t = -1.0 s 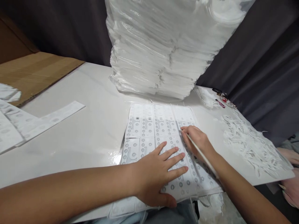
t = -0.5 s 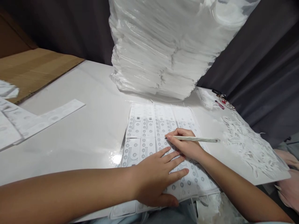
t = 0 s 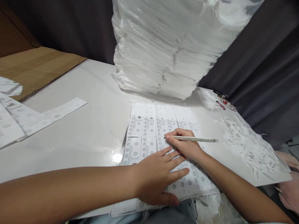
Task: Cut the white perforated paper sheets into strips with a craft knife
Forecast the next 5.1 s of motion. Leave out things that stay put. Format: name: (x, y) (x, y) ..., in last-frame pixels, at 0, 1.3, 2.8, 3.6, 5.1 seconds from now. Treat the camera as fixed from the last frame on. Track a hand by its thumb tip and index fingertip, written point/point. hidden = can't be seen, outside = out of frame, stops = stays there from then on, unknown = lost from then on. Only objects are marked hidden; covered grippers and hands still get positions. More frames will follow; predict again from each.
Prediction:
white pen-style craft knife: (192, 139) (194, 140) (177, 142) (177, 142) (161, 140)
left hand: (179, 206)/(189, 170) (173, 192)/(177, 158) (148, 150)/(155, 121) (148, 151)/(154, 121) (132, 152)/(150, 120)
right hand: (168, 137)/(167, 140) (170, 136)/(170, 141) (152, 139)/(153, 145) (152, 139)/(154, 145) (135, 140)/(137, 145)

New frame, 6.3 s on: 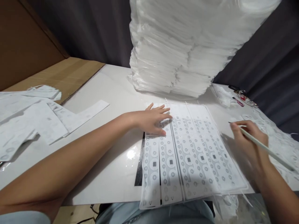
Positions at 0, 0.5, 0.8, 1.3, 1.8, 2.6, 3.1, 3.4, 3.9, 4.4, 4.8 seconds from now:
white pen-style craft knife: (264, 147) (278, 159) (252, 160) (212, 146) (228, 156) (184, 195) (253, 171) (214, 167) (198, 192) (229, 166) (222, 174)
white perforated patterned sheet: (186, 148) (186, 148) (186, 148) (187, 146) (188, 144) (187, 139) stops
left hand: (166, 135)/(173, 119) (166, 135)/(164, 140) (161, 132)/(162, 140) (175, 133)/(177, 118) (156, 151)/(167, 123) (154, 167)/(164, 128) (157, 166)/(170, 132) (158, 179)/(174, 161) (157, 177)/(173, 163) (169, 199)/(188, 172) (172, 211)/(192, 174)
right hand: (231, 125)/(232, 127) (253, 136)/(254, 140) (246, 132)/(239, 122) (201, 137)/(203, 120) (198, 132)/(189, 126) (157, 165)/(157, 170) (217, 142)/(216, 149) (180, 152)/(184, 163) (186, 154)/(180, 159) (197, 150)/(200, 160) (194, 154)/(191, 159)

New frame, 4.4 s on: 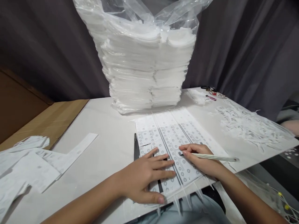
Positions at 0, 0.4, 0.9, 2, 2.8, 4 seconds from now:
white pen-style craft knife: (210, 157) (208, 166) (223, 153) (231, 149) (239, 152) (265, 158)
left hand: (166, 205)/(179, 174) (170, 214)/(183, 175) (177, 206)/(186, 172) (169, 176)/(175, 166) (168, 176)/(179, 167) (168, 173)/(177, 166)
right hand: (182, 152)/(188, 160) (181, 156)/(181, 161) (196, 145)/(199, 152) (204, 143)/(207, 150) (217, 133)/(216, 137) (232, 135)/(234, 144)

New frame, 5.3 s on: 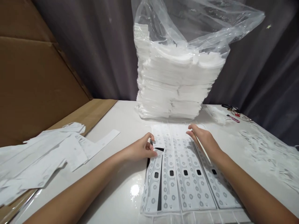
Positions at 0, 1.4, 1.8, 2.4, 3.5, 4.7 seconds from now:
white pen-style craft knife: (202, 147) (206, 138) (221, 137) (218, 145) (211, 154) (195, 154)
white cut paper strip: (155, 179) hidden (200, 135) (196, 132) (137, 168) (137, 168)
right hand: (189, 130)/(190, 132) (192, 125)/(201, 128) (202, 121)/(209, 128) (196, 131)/(206, 133) (191, 142)/(197, 140) (179, 149)/(183, 154)

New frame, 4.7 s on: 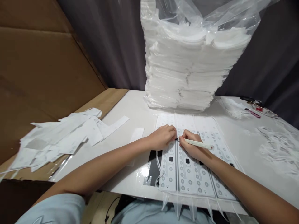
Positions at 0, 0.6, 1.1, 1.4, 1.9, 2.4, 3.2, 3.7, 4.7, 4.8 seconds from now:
white pen-style craft knife: (196, 144) (193, 151) (206, 137) (204, 134) (207, 132) (206, 134) (204, 133) (204, 135) (221, 143) (222, 137)
white cut paper strip: (169, 165) (64, 164) (135, 150) (146, 138) (146, 138) (146, 138) (146, 138) (146, 138) hidden hidden
white cut paper strip: hidden hidden hidden hidden hidden (187, 161) (194, 160) (171, 152) (141, 141) (141, 141)
left hand: (170, 139)/(172, 142) (93, 112)/(90, 114) (149, 127)/(150, 128) (168, 147)/(166, 151) (183, 147)/(184, 132) (184, 138)/(185, 137) (175, 144)/(177, 149) unknown
right hand: (180, 137)/(184, 143) (178, 141)/(182, 146) (185, 139)/(183, 139) (190, 140)/(189, 139) (195, 138)/(193, 136) (194, 138)/(192, 138) (193, 139)/(193, 138) (192, 140)/(193, 139) (203, 136)/(203, 139) (203, 135)/(204, 139)

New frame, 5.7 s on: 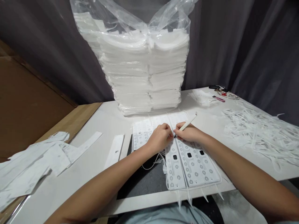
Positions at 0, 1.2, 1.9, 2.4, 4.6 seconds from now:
white pen-style craft knife: (186, 124) (187, 127) (191, 120) (196, 121) (193, 125)
white perforated patterned sheet: (178, 148) (178, 148) (178, 148) (178, 140) (168, 137)
white cut paper strip: (175, 162) (26, 223) (118, 140) stops
left hand: (170, 136)/(172, 138) (62, 152)/(75, 152) (154, 134)/(148, 125) (148, 134)/(146, 127) (80, 136)/(88, 133)
right hand: (174, 132)/(178, 135) (174, 136)/(179, 139) (175, 127)/(180, 130) (183, 131)/(186, 131) (179, 137)/(185, 135)

